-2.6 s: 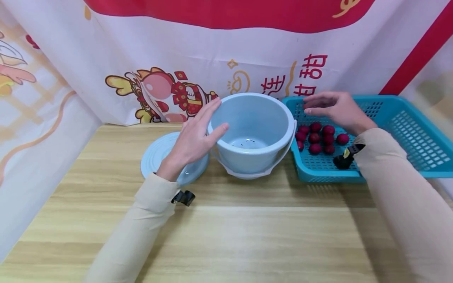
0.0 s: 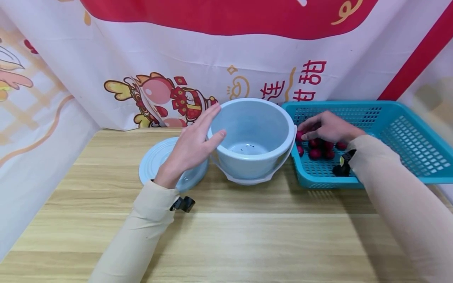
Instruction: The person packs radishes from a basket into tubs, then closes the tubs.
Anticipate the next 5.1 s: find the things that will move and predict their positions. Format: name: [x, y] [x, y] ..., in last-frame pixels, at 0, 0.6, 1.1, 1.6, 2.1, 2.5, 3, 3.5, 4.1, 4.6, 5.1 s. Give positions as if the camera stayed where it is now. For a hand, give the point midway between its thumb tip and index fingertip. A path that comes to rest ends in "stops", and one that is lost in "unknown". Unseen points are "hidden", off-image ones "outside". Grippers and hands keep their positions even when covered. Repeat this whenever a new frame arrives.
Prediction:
red radish: [300, 137] [301, 133] [301, 116] [295, 93] [269, 95] [255, 107] [250, 114] [251, 117] stops
right hand: [294, 133] [295, 129] [297, 113] [292, 90] [265, 94] [252, 107] [248, 114] [248, 117] stops

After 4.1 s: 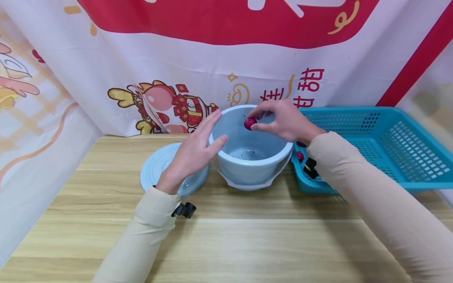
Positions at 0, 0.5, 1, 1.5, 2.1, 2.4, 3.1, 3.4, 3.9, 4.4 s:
red radish: [251, 123] [252, 124] [251, 124] [252, 151] stops
right hand: [248, 123] [248, 123] [248, 123] [250, 119] [296, 111] [297, 122] [299, 135] [299, 138] [297, 138] [296, 133]

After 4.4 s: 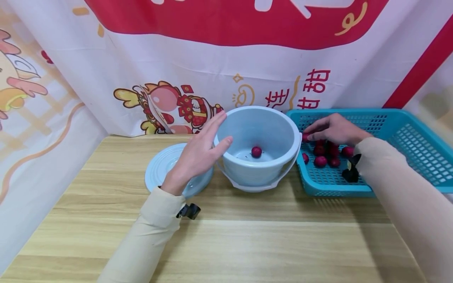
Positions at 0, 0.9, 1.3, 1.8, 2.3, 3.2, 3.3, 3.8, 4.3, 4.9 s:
red radish: [306, 137] [294, 101] [273, 101] [254, 117] [254, 122] [254, 125] [254, 125] hidden hidden hidden
right hand: [301, 135] [292, 98] [272, 99] [251, 116] [252, 122] [251, 124] [251, 124] [252, 124] [264, 107] [298, 125]

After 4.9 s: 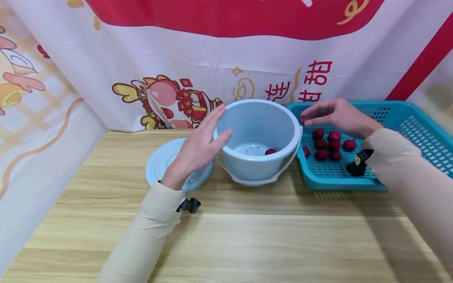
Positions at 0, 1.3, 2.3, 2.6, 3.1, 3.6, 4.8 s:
red radish: [306, 152] [307, 150] [309, 118] [308, 99] [289, 85] [263, 100] [254, 117]
right hand: [299, 119] [299, 149] [305, 115] [305, 95] [288, 80] [262, 97] [251, 117]

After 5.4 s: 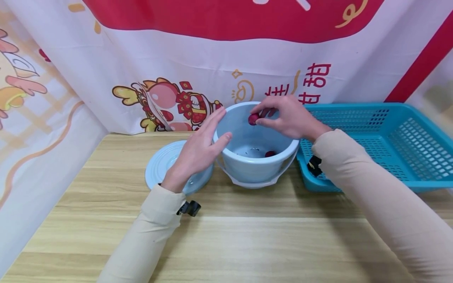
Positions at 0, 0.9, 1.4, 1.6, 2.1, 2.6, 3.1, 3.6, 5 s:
red radish: [254, 119] [263, 147] stops
right hand: [252, 119] [252, 119] [253, 117] [257, 114] [298, 105] [311, 119] [315, 135] [316, 138] [314, 141]

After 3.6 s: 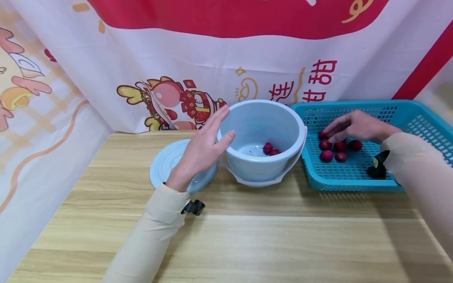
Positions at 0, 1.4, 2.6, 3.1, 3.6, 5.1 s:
red radish: [325, 145] [325, 143] [294, 96] [274, 104] [265, 117] [264, 121]
right hand: [321, 136] [319, 139] [293, 93] [272, 102] [263, 116] [262, 121]

